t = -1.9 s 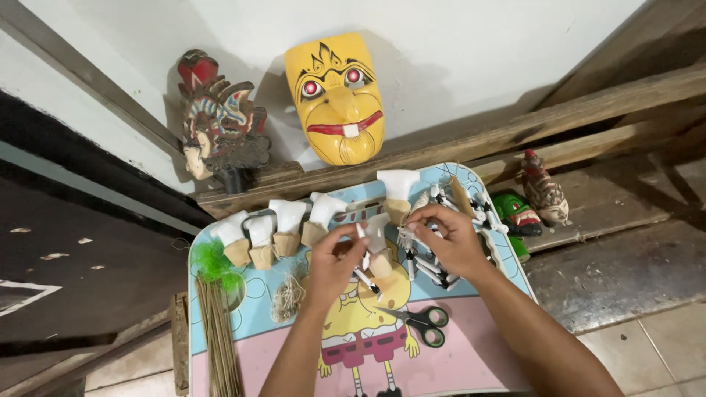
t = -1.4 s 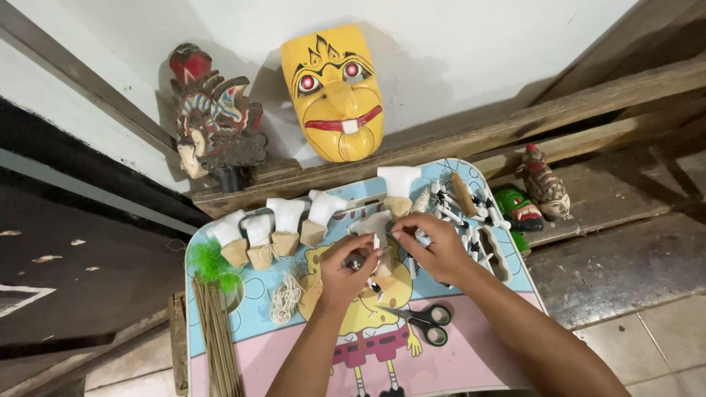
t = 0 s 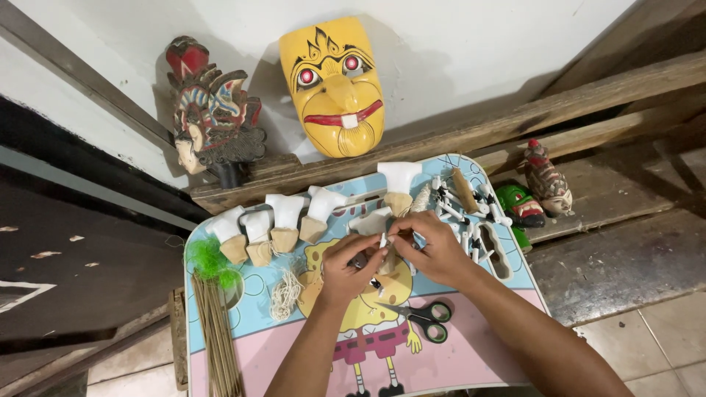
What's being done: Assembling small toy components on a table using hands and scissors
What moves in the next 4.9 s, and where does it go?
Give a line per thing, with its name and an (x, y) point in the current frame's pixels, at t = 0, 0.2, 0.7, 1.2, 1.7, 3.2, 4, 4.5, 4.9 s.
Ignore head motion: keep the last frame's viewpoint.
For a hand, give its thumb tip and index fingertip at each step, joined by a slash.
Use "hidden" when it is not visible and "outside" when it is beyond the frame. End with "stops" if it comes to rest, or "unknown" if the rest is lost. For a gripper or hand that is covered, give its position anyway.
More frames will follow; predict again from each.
white and black puppet forearm with hand: (381, 244) (382, 243) (382, 244) (384, 244) (383, 245) (386, 253) (400, 243) stops
left hand: (385, 248)/(381, 236) (386, 248)/(380, 236) (386, 248)/(381, 236) (384, 247)/(381, 238) (386, 248)/(381, 237) (359, 239)/(363, 242) (334, 225)/(337, 229) (381, 248)/(381, 249) (371, 242)/(372, 254)

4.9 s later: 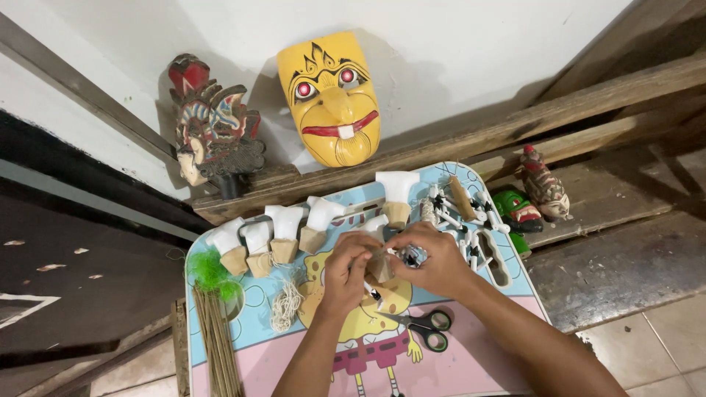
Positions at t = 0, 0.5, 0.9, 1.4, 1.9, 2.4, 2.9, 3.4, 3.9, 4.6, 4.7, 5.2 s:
white and black puppet forearm with hand: (394, 253) (393, 262) (391, 271) (393, 262) (401, 257) (393, 265) (388, 272) (403, 240) (392, 243) (395, 239) (396, 244) (386, 233)
short white string: (381, 251) (383, 264) (382, 269) (380, 260) (382, 257) (379, 251) (373, 252) (377, 247) stops
left hand: (367, 249)/(369, 261) (383, 266)/(360, 278) (381, 266)/(351, 280) (374, 261)/(351, 285) (366, 254)/(342, 283) (361, 247)/(343, 274) (352, 242)/(340, 268) (362, 243)/(338, 267) (374, 249)/(338, 273) (370, 242)/(342, 274) (366, 241)/(338, 271) (369, 240)/(338, 269)
right hand: (388, 257)/(388, 246) (386, 267)/(386, 257) (380, 278)/(385, 265) (384, 267)/(387, 257) (385, 261)/(389, 249) (392, 251)/(386, 238) (389, 265)/(376, 247) (395, 248)/(386, 241) (389, 260)/(395, 244) (391, 255)/(400, 246) (386, 258)/(392, 245) (394, 256)/(396, 238)

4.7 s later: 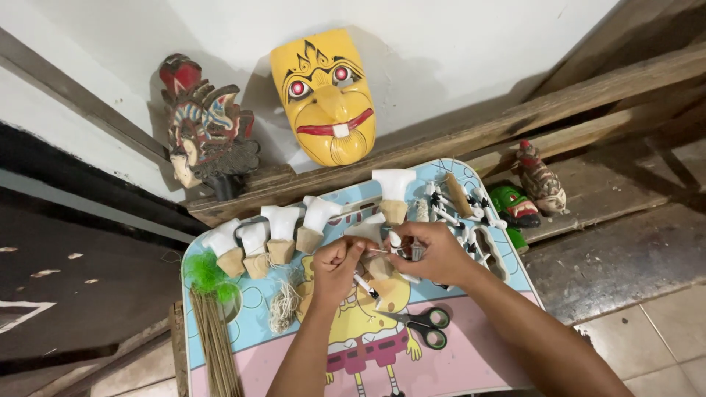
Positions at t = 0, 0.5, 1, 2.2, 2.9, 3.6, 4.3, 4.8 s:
white and black puppet forearm with hand: (395, 243) (384, 232) (389, 218) (376, 240) (368, 243) (382, 228) (394, 221) (391, 219)
white and black puppet upper arm: (407, 275) (411, 275) (404, 262) (393, 278) (395, 275) (398, 261) (405, 262) (411, 261)
left hand: (364, 240)/(337, 270) (367, 239)/(337, 268) (365, 237)/(338, 269) (383, 254)/(340, 271) (379, 254)/(341, 270) (382, 248)/(342, 269) (359, 235)/(352, 262) (357, 238)/(352, 263)
right hand: (385, 256)/(390, 243) (393, 255)/(395, 236) (398, 245)/(403, 230) (382, 266)/(381, 249) (386, 265)/(381, 239) (395, 251)/(389, 241) (402, 246)/(399, 242) (400, 242)/(397, 242)

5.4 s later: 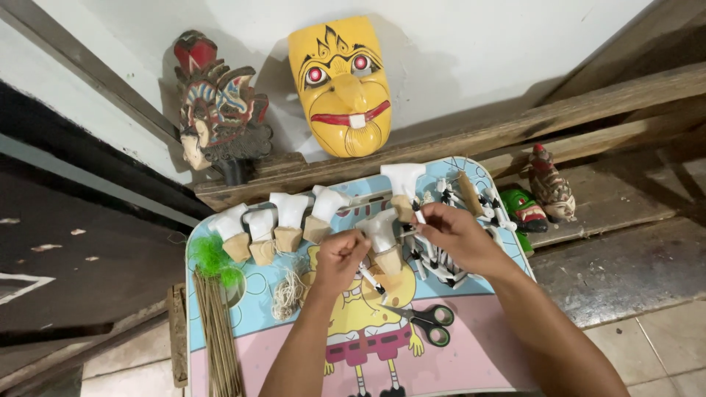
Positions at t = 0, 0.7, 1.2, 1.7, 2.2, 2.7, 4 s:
white and black puppet forearm with hand: (416, 206) (396, 222) (396, 222) (397, 219) (398, 218) stops
white and black puppet upper arm: (430, 249) (414, 265) (415, 265) (415, 262) (414, 258) stops
short white string: (404, 234) (394, 248) (394, 247) (396, 248) (395, 247) stops
left hand: (375, 239)/(355, 262) (398, 252)/(386, 235) (393, 250)/(393, 242) (393, 248)/(392, 246) (392, 246)/(389, 249) (391, 245)/(388, 244) (388, 246)/(380, 249)
right hand: (419, 229)/(419, 228) (403, 249)/(400, 242) (403, 247)/(401, 242) (403, 244)/(400, 237) (407, 243)/(401, 235) (407, 242)/(400, 231) (408, 240)/(401, 225)

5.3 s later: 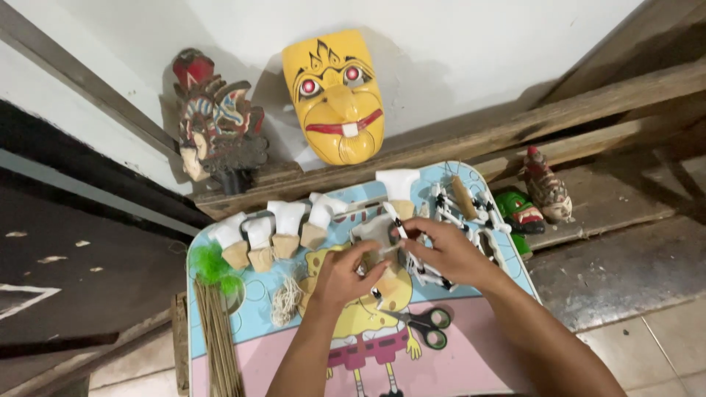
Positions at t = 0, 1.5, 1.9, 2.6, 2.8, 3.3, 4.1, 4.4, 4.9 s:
white and black puppet forearm with hand: (396, 222) (382, 238) (381, 238) (385, 238) (384, 236) (381, 240) (390, 244) (390, 242) (396, 236)
white and black puppet upper arm: (415, 260) (408, 275) (407, 273) (404, 274) (403, 273) (406, 275) (404, 283) (405, 286) (412, 288)
short white string: (388, 249) (392, 256) (393, 255) (390, 255) (389, 254) (388, 256) (383, 264) (390, 263) (393, 260)
left hand: (386, 263)/(380, 250) (383, 251)/(384, 253) (390, 256)/(386, 251) (390, 251)/(387, 249) (390, 250)/(388, 248) (386, 252)/(385, 257) (387, 266)/(363, 273) (387, 265)/(363, 280) (382, 263)/(360, 285)
right hand: (401, 242)/(395, 236) (396, 259)/(394, 251) (397, 253)/(392, 250) (394, 261)/(391, 241) (395, 258)/(391, 241) (393, 258)/(390, 243) (402, 266)/(398, 263) (399, 267)/(403, 266) (404, 260)/(411, 265)

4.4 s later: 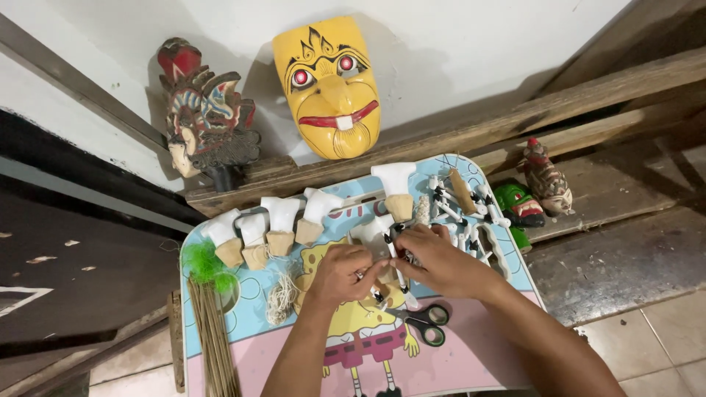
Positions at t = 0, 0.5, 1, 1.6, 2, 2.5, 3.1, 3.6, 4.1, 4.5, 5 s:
white and black puppet forearm with hand: (387, 238) (393, 232) (406, 219) (400, 213) (385, 221) (385, 220) (389, 215) (390, 218) (415, 196) (419, 192) (404, 209)
white and black puppet upper arm: (403, 283) (410, 286) (414, 262) (399, 253) (399, 267) (401, 267) (403, 261) (404, 264) (408, 247) (405, 241) (397, 253)
short white string: (387, 260) (390, 257) (383, 249) (377, 233) (379, 240) (373, 240) (376, 235) (376, 239) (395, 231) (397, 231) (384, 243)
left hand: (384, 262)/(359, 278) (379, 260)/(357, 283) (368, 257)/(348, 275) (353, 235)/(359, 219) (366, 236)/(372, 223) (352, 234)/(362, 231) (370, 247)/(363, 240) (358, 240)/(352, 227) (319, 251)/(324, 226) (340, 257)/(353, 235) (375, 256)/(376, 243)
right hand: (396, 264)/(401, 263) (401, 257)/(409, 262) (413, 240)/(427, 249) (400, 238)/(412, 238) (388, 248)/(398, 240) (385, 245)/(399, 240) (391, 239)/(400, 234) (391, 239)/(401, 235) (410, 221)/(418, 225) (413, 213)/(411, 224) (398, 233)/(405, 239)

